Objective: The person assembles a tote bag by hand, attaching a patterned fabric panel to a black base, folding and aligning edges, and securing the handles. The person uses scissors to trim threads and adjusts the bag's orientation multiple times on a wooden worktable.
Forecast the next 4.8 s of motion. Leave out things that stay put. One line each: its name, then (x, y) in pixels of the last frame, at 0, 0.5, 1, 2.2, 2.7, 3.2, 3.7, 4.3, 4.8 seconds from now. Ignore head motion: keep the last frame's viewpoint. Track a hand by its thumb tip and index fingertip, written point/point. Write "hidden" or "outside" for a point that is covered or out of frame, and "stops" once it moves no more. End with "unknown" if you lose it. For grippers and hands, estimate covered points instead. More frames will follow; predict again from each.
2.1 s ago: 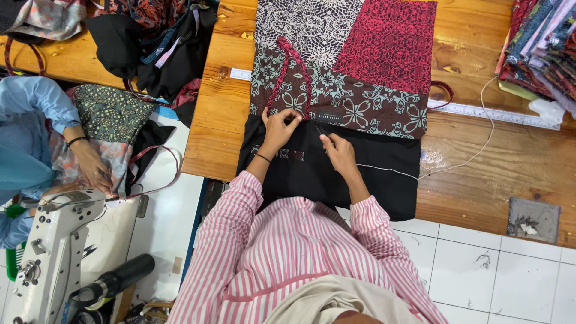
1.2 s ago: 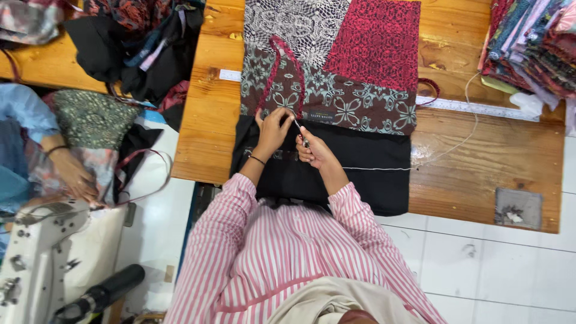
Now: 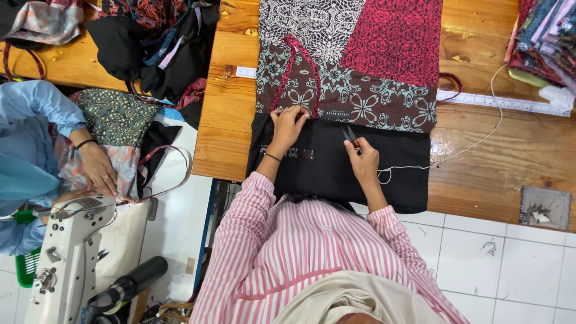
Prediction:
patchwork tote bag with black lining: (346, 101) (347, 88) (328, 69) (319, 76) (317, 81) (289, 102) (289, 102) (289, 102) (348, 110)
thread snips on a string: (354, 141) (347, 129) (336, 120) hidden hidden hidden hidden (514, 149) (514, 149)
white drink bottle: hidden hidden hidden hidden (368, 20) (235, 234) outside outside outside
left hand: (309, 111)/(307, 112) (304, 140)/(299, 130) (300, 140)/(294, 132) (271, 185)/(269, 179) (273, 180)/(250, 167) (249, 241)/(217, 220) outside (171, 283)/(159, 319) (308, 151)/(300, 128)
right hand: (346, 140)/(354, 147) (341, 127)/(350, 131) (328, 114)/(341, 116) unknown

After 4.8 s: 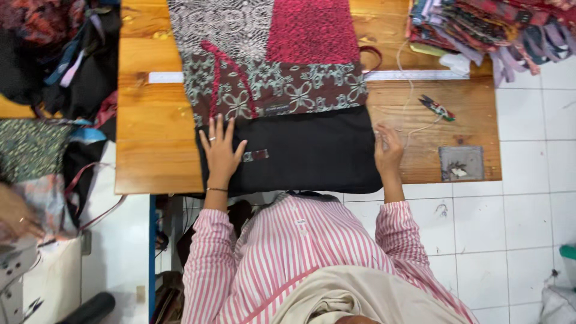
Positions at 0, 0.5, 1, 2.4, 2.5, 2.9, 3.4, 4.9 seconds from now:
thread snips on a string: (437, 108) (439, 101) (299, 130) (265, 143) (265, 142) (277, 123) (229, 149) (221, 157)
left hand: (246, 142)/(232, 119) (263, 157)/(252, 146) (261, 158)/(253, 159) (258, 158)/(254, 156) (259, 158)/(254, 156) (238, 163)/(228, 162) (213, 158)/(214, 157) (213, 162)/(216, 160)
right hand: (379, 133)/(380, 124) (435, 110)/(445, 107) (300, 136)/(305, 131) (266, 150)/(275, 142) (265, 150)/(273, 143) (272, 128)/(284, 131) (230, 155)/(243, 155) (224, 161)/(237, 158)

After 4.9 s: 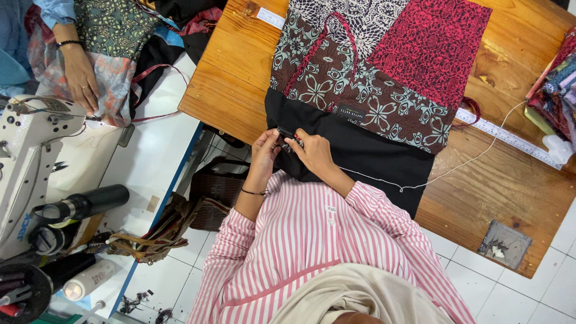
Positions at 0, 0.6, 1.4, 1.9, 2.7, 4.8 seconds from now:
patchwork tote bag with black lining: (367, 101) (354, 102) (351, 106) (364, 104) (366, 95) outside
thread snips on a string: (290, 136) outside (490, 213) (502, 210) stops
left hand: (274, 132)/(277, 132) (241, 118)/(224, 102) (264, 105)/(261, 102) (269, 88)/(267, 89) (274, 81)/(273, 81) unknown
right hand: (288, 139)/(301, 141) outside (512, 200)/(499, 201) (443, 153)/(440, 152) (431, 129)/(431, 135) outside

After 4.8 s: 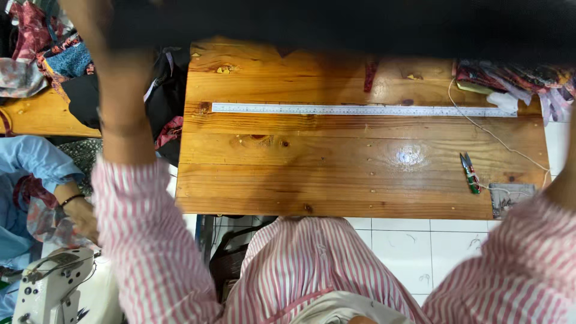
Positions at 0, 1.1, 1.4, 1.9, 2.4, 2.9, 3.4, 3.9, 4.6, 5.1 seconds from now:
patchwork tote bag with black lining: (342, 25) (320, 132) (319, 129) (316, 134) (315, 134) (318, 137) (319, 137) (322, 133) (322, 123) (321, 125)
thread snips on a string: (470, 173) (470, 173) (470, 173) (470, 173) (470, 173) (470, 173) (445, 146) (302, 153) (302, 155) (299, 157)
right hand: (518, 85)/(511, 60) (333, 202)/(334, 183) (404, 143)/(405, 130) (407, 136)/(407, 137) (397, 129)/(398, 128) (419, 150)/(429, 141) (447, 150)/(444, 149) (302, 163)/(315, 156) (300, 167)/(314, 159) (298, 165)/(308, 158)

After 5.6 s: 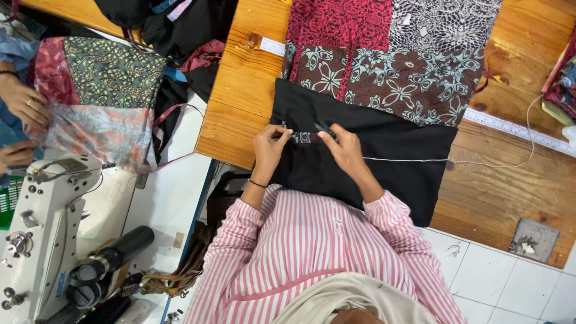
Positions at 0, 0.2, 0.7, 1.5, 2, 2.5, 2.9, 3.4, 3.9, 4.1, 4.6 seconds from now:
patchwork tote bag with black lining: (378, 99) (377, 97) (374, 97) (371, 100) (369, 101) (365, 104) (375, 111) (380, 100) (380, 100) (370, 111) (356, 110)
thread snips on a string: (327, 131) (300, 130) (293, 130) (299, 132) (574, 199) (515, 180) (514, 169) (464, 125) (307, 103) (358, 109) (514, 218)
left hand: (290, 131)/(285, 129) (287, 130)/(279, 122) (286, 132)/(280, 123) (285, 133)/(279, 121) (302, 145)/(298, 118) (281, 101)/(277, 89) (286, 110)/(283, 103) (289, 107)/(287, 103) (294, 107)/(291, 104) (280, 106)/(281, 104) (303, 173)/(316, 147)
right hand: (322, 132)/(334, 137) (296, 132)/(308, 138) (291, 132)/(301, 137) (303, 124)/(309, 135) (538, 193)/(562, 199) (392, 153)/(407, 133) (504, 165)/(525, 158) (451, 117)/(449, 117) (303, 108)/(314, 108) (360, 109)/(368, 111) (471, 183)/(493, 173)

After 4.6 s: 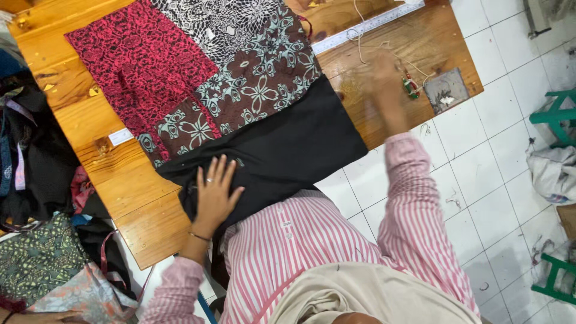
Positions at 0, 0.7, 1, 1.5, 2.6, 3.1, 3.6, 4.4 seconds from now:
patchwork tote bag with black lining: (229, 103) (215, 135) (187, 142) (240, 104) (193, 121) stops
left hand: (239, 186)/(229, 159) (198, 137)/(192, 140) (213, 109)/(211, 113) (197, 146)/(184, 128) (289, 128)/(285, 87) (288, 130)/(286, 87) (293, 128)/(288, 85) (293, 128)/(288, 85)
right hand: (361, 78)/(366, 58) (302, 85)/(319, 76) (205, 179)/(202, 168) (341, 45)/(354, 19) (286, 107)/(287, 93) (288, 109)/(288, 85) stops

